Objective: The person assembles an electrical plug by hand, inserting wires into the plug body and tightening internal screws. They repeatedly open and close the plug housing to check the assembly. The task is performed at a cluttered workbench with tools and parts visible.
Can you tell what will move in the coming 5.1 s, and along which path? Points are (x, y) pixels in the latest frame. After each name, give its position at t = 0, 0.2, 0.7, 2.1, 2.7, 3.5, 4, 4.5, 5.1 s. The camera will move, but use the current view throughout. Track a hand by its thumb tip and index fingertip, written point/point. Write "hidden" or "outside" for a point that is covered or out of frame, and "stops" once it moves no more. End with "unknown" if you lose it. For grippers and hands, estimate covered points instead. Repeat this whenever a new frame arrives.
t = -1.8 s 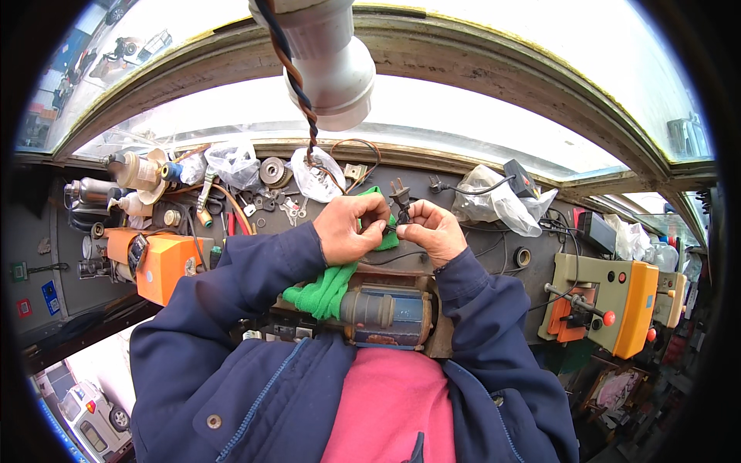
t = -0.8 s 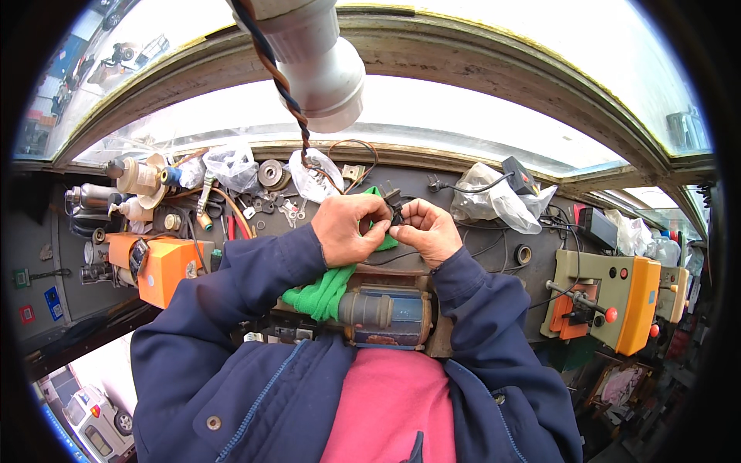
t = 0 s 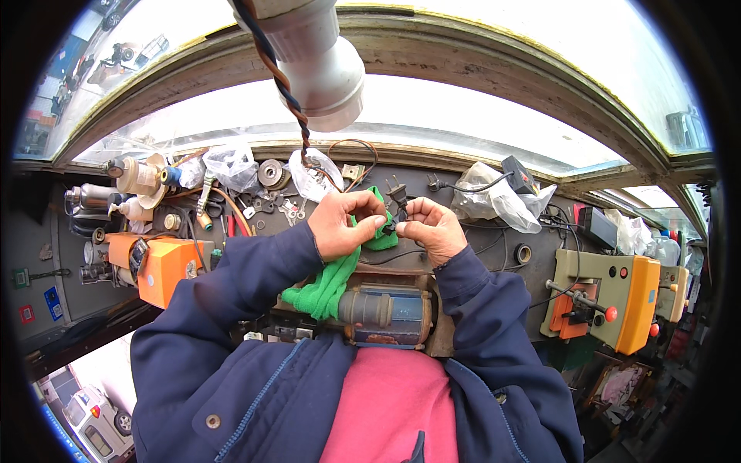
left hand: (380, 220)/(383, 219) (382, 227)/(382, 224) (381, 226)/(382, 224) (385, 222)/(384, 221) (385, 224)/(384, 223) (380, 225)/(384, 226) (364, 220)/(366, 224) (389, 218)/(390, 223) (385, 217)/(396, 192)

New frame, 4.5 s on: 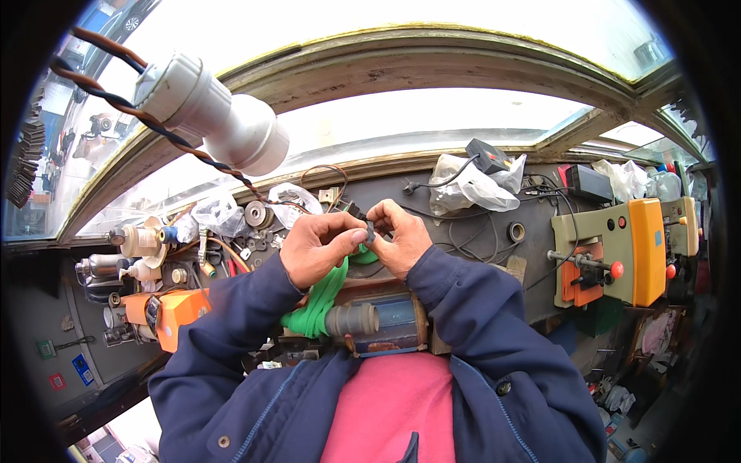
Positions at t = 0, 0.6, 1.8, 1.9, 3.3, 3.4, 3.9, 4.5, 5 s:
black two-pin electrical plug with cord: (358, 215) (364, 215) (368, 229) (369, 229) (359, 225) (359, 225) (367, 225) (368, 219) (372, 220)
left hand: (358, 232)/(364, 236) (358, 231)/(364, 206) (372, 238)/(372, 225) (371, 238)/(372, 225) (367, 234)/(367, 224) (366, 235)/(367, 225) (368, 236)/(369, 218) (375, 234)/(376, 233) (372, 232)/(376, 230)
right hand: (364, 232)/(372, 220) (370, 226)/(380, 221) (381, 215)/(390, 222) (381, 215)/(390, 222) (378, 230)/(377, 224) (377, 230)/(376, 226) (383, 230)/(386, 231) stops

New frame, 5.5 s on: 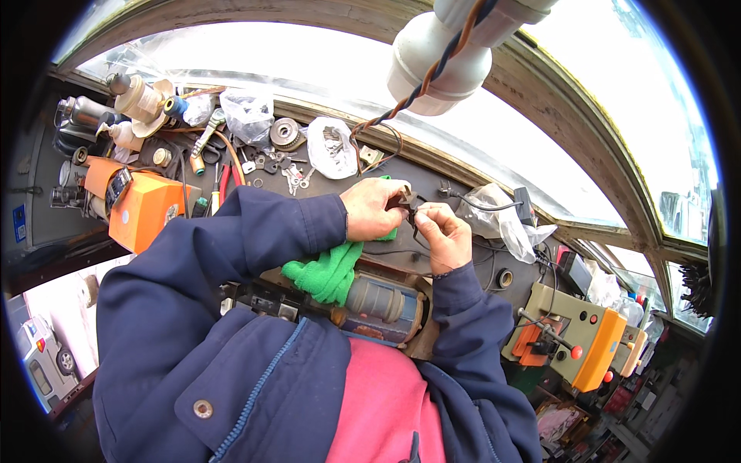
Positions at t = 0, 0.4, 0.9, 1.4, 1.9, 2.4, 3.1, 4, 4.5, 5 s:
left hand: (403, 212)/(402, 209) (406, 214)/(405, 214) (404, 211)/(401, 218) (402, 211)/(398, 217) (404, 212)/(401, 215) (404, 210)/(400, 211) (405, 214)/(402, 218) (414, 213)/(424, 209) (420, 197)/(422, 199) (419, 205)/(427, 199)
right hand: (417, 219)/(415, 214) (423, 220)/(410, 211) (414, 228)/(413, 211) (422, 222)/(428, 211) (417, 224)/(424, 219) (434, 216)/(424, 216) (414, 229)/(414, 214) (420, 234)/(421, 223) (421, 232)/(422, 226) (440, 217)/(446, 212)

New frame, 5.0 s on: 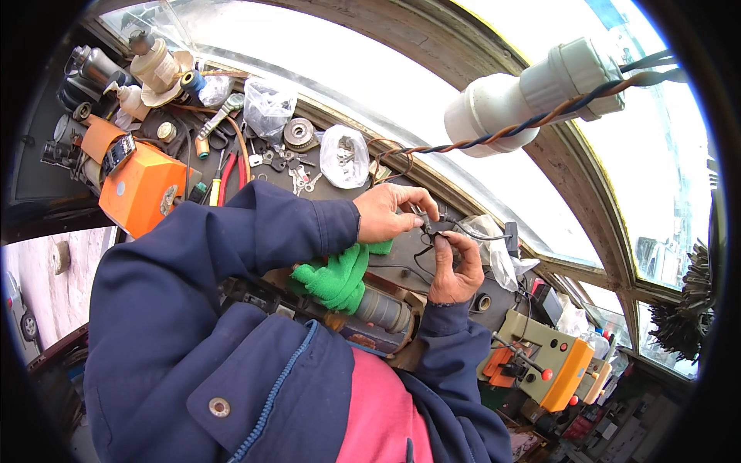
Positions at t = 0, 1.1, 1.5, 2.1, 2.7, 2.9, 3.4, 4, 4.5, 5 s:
black two-pin electrical plug with cord: (425, 225) (418, 231) (412, 226) (410, 225) (411, 224) (411, 223) (412, 224) (410, 227) (403, 224) (401, 226)
left hand: (423, 226)/(430, 221) (419, 232)/(414, 233) (419, 238)/(421, 232) (418, 234)/(417, 231) (416, 229)/(415, 226) (415, 231)/(415, 226) (414, 237)/(422, 226) (412, 236)/(420, 227) (410, 235)/(414, 228) (412, 236)/(413, 229)
right hand: (440, 240)/(446, 236) (422, 241)/(440, 220) (429, 240)/(442, 220) (427, 239)/(442, 223) (417, 238)/(420, 234) (418, 237)/(420, 234) (419, 237)/(419, 235) (418, 237)/(418, 235) stops

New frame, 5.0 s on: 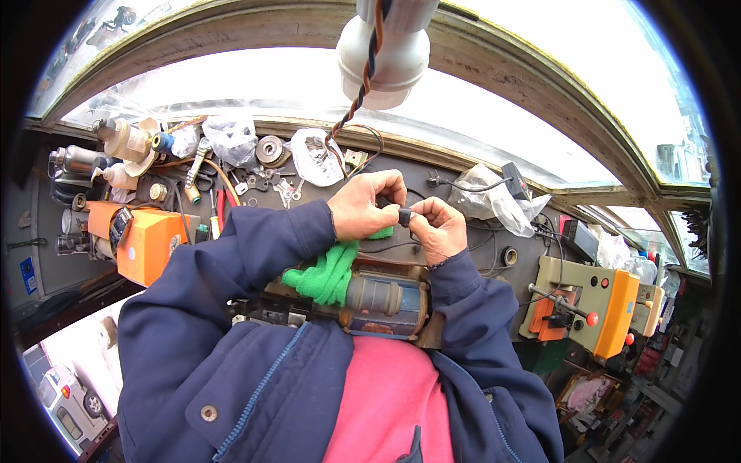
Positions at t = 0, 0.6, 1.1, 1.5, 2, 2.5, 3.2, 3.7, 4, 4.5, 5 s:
right hand: (406, 214)/(409, 213) (402, 214)/(404, 202) (417, 205)/(416, 206) (421, 204)/(419, 204) (420, 204)/(424, 208) (418, 204)/(427, 198) (415, 201)/(423, 196) (410, 211)/(414, 203) (409, 212)/(412, 206) (406, 221)/(410, 218) (410, 213)/(414, 214)

